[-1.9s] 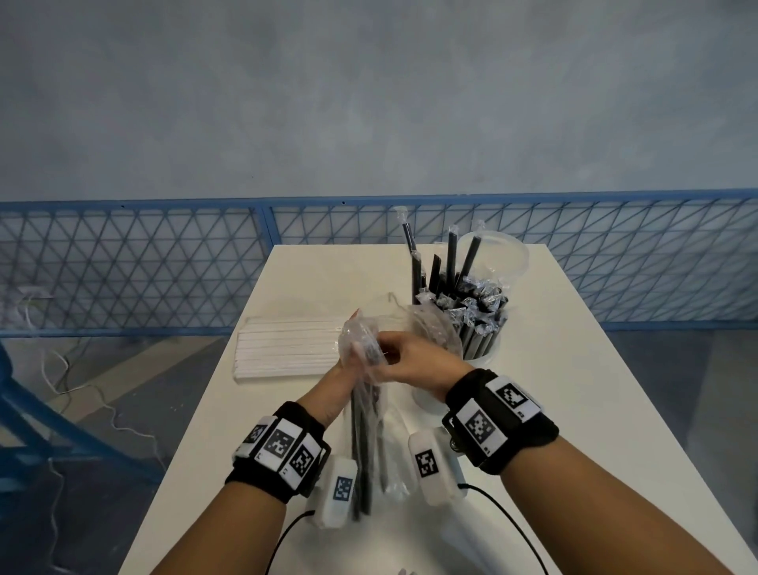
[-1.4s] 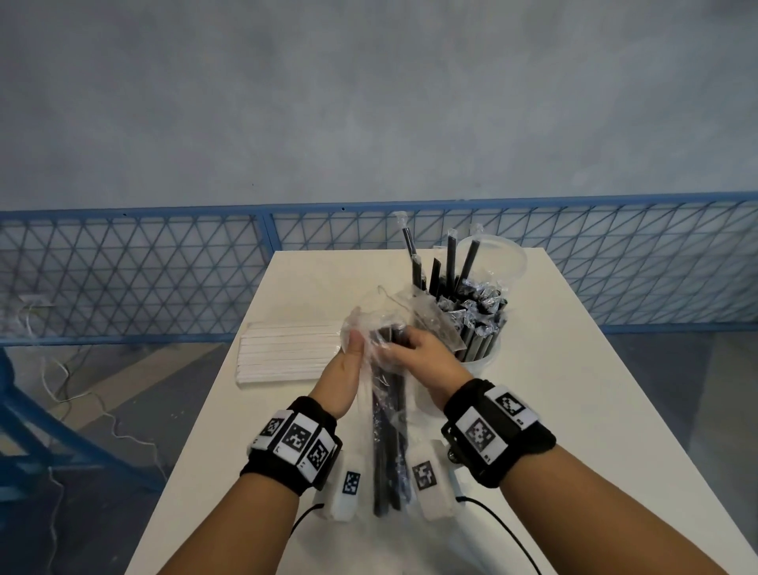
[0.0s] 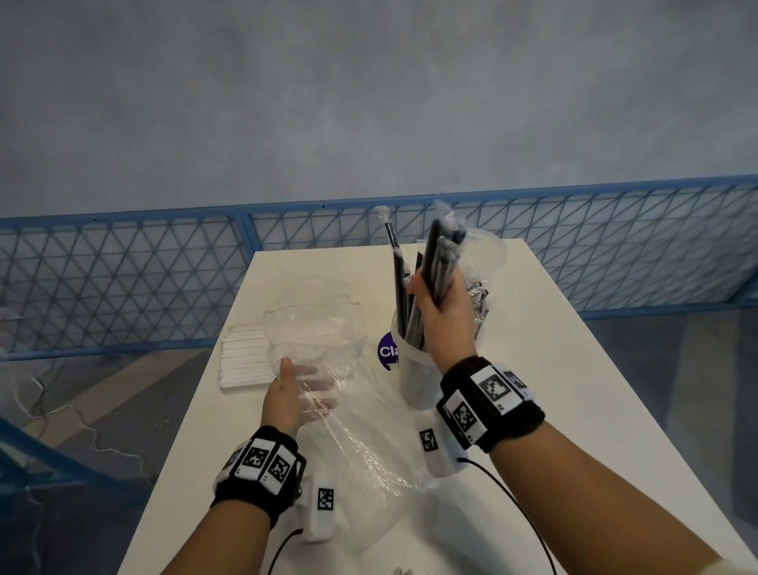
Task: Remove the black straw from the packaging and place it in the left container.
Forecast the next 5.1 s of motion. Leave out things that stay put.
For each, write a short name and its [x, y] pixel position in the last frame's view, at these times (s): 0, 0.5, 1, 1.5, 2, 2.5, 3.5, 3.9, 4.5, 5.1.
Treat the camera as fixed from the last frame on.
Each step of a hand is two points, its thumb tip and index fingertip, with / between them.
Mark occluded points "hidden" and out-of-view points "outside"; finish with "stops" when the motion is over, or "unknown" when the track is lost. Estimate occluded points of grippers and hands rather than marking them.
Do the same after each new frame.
clear plastic bag: [349, 409] [346, 419] [377, 430] [444, 478] [435, 472] [442, 447] [443, 449] [424, 466] stops
handful of black straws: [434, 282] [422, 321] [428, 322] [428, 322] [428, 322] [428, 322] [428, 322] [428, 322] hidden hidden
large bundle of wrapped black straws: [471, 306] [471, 306] [471, 306] [471, 306] [471, 306] [471, 306] [471, 306] [471, 306] [440, 287] [432, 247]
left hand: [287, 355]/[319, 371] [278, 371]/[316, 381] [300, 388]/[337, 391] [389, 417]/[376, 422] [360, 425]/[380, 412] [376, 427]/[384, 404] [443, 502]/[422, 434] [442, 468]/[396, 379] [418, 344]/[402, 299] [428, 297]/[417, 228]
right hand: [414, 275]/[419, 271] [391, 334]/[425, 277] [442, 436]/[451, 416] [485, 440]/[474, 433] [461, 446]/[469, 402] [448, 455]/[460, 409] [458, 473]/[485, 421] [468, 445]/[498, 387] [423, 331]/[477, 249] [430, 271]/[456, 227]

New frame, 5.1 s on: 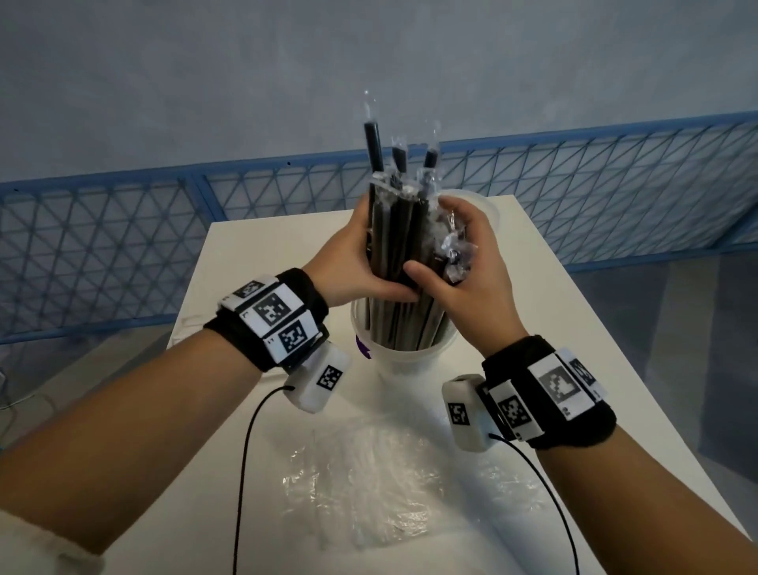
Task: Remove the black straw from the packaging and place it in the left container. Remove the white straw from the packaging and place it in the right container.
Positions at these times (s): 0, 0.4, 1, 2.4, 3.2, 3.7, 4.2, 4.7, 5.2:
large bundle of wrapped black straws: [409, 255] [400, 274] [402, 299] [403, 292] stops
clear plastic container: [474, 213] [474, 213] [474, 213] [458, 235] [504, 321] [507, 303] stops
plastic pack of white straws: [189, 332] [189, 332] [189, 332] [189, 332] [189, 332] [189, 332] [198, 348] [148, 336] [121, 376]
left hand: [409, 291]/[392, 201] [405, 293]/[376, 187] [410, 247]/[401, 168] unknown
right hand: [409, 263]/[442, 202] [396, 276]/[438, 204] [411, 235]/[405, 196] [479, 234]/[478, 241] [546, 314]/[536, 310] [380, 413]/[377, 411] [293, 356]/[319, 322] [257, 385]/[304, 321] [245, 394]/[256, 339]

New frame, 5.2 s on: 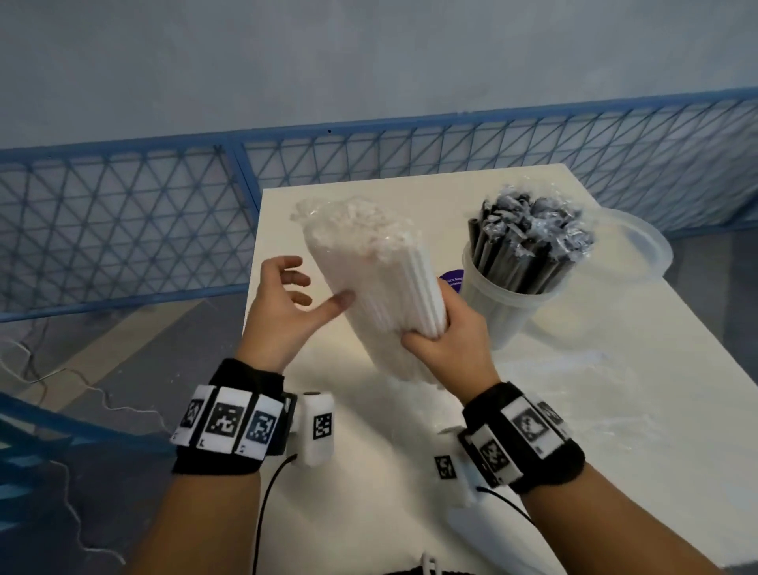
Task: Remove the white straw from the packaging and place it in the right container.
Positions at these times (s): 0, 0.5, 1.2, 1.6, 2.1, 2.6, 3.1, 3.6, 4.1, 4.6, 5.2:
plastic pack of white straws: [379, 288] [584, 352] [588, 359] [573, 346] [581, 349] [561, 346] [586, 347] [584, 350] [582, 347] [591, 348] [577, 353]
left hand: [363, 293]/[313, 259] [616, 363]/[559, 301] [593, 356]/[542, 299] [577, 341]/[531, 288] [585, 345]/[534, 290] [572, 346]/[527, 294] [573, 360]/[543, 300] [573, 356]/[535, 298] [572, 357]/[541, 298] [582, 357]/[543, 298] [573, 371]/[550, 309]
right hand: [401, 332]/[404, 281] [609, 367]/[597, 310] [637, 295]/[651, 278] [647, 282]/[652, 263] [661, 260]/[671, 249] [650, 288]/[681, 222] [629, 210]/[634, 208] [638, 313]/[629, 311] [642, 294]/[621, 293] [665, 305]/[637, 308] [598, 322]/[563, 274]

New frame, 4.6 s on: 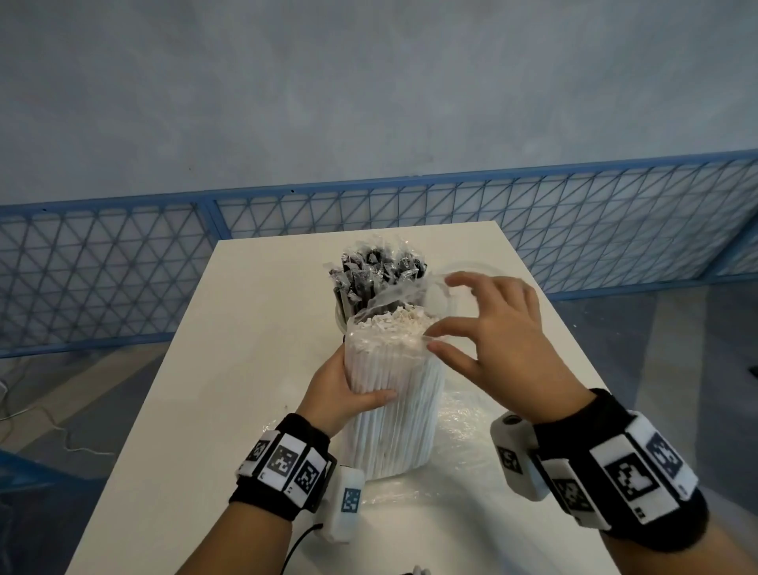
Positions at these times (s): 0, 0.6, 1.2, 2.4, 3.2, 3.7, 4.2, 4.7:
bunch of white straws: hidden hidden hidden hidden hidden hidden [402, 346] [413, 324]
left hand: [403, 395]/[378, 340] [402, 409]/[389, 350] [410, 404]/[396, 339] [409, 400]/[399, 367] [385, 303]/[391, 293] [391, 297]/[391, 291] [412, 390]/[400, 337] [421, 379]/[401, 319]
right hand: [426, 346]/[428, 349] [399, 362]/[376, 318] [405, 341]/[382, 314] [402, 348]/[388, 327] [389, 340]/[380, 315] [411, 359]/[389, 335] [401, 320]/[388, 296] [382, 329]/[405, 308]

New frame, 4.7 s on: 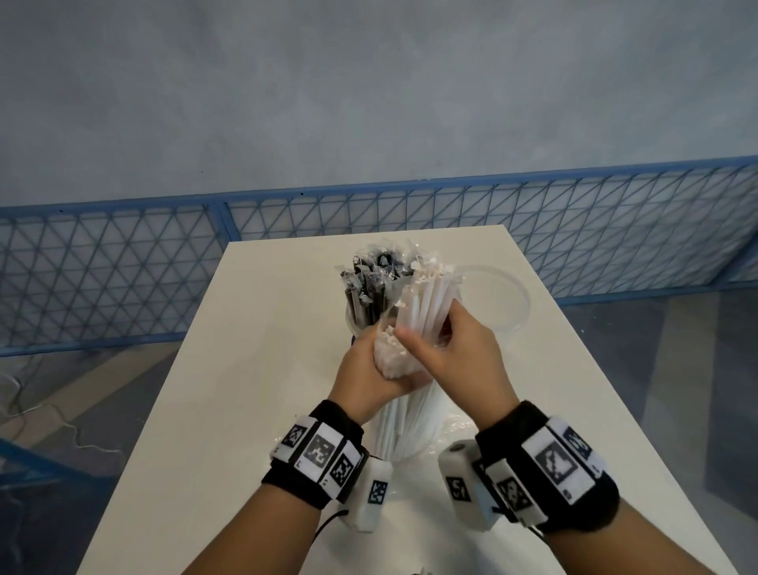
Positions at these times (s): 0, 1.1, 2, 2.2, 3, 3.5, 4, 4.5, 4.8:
bunch of white straws: [424, 326] [476, 291] [525, 238] [562, 219] [512, 239] [548, 196] [595, 232] [595, 246] [627, 177]
left hand: [432, 380]/[412, 321] [373, 282]/[371, 297] [425, 368]/[406, 344] [419, 364]/[404, 344] [414, 361]/[402, 343] [411, 360]/[398, 340] [409, 359]/[397, 337] [406, 360]/[399, 342] [402, 362]/[399, 347]
right hand: [394, 331]/[417, 310] [448, 259]/[446, 265] [449, 258]/[461, 254] [484, 223]/[499, 221] [432, 274]/[441, 245] [459, 226]/[471, 225] [564, 204]/[569, 216] [566, 219]/[572, 226] [566, 180]/[583, 184]

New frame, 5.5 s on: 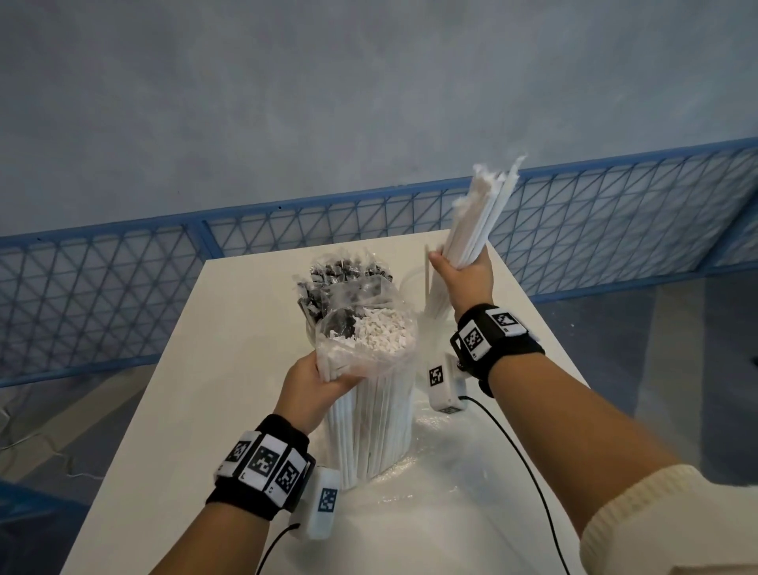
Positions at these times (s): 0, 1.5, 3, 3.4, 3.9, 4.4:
bunch of white straws: [468, 237] [450, 299] stops
bunch of white straws: hidden hidden [382, 355] [381, 352] [411, 318] [378, 315]
left hand: [368, 371]/[356, 353] [368, 386]/[351, 354] [378, 389]/[359, 345] [376, 393]/[361, 350] [376, 384]/[364, 354] [370, 382]/[359, 351]
right hand: [429, 254]/[455, 239] [380, 360]/[390, 336] [352, 332]/[372, 297] [352, 333]/[367, 318] [364, 337]/[382, 308] [341, 327]/[352, 311]

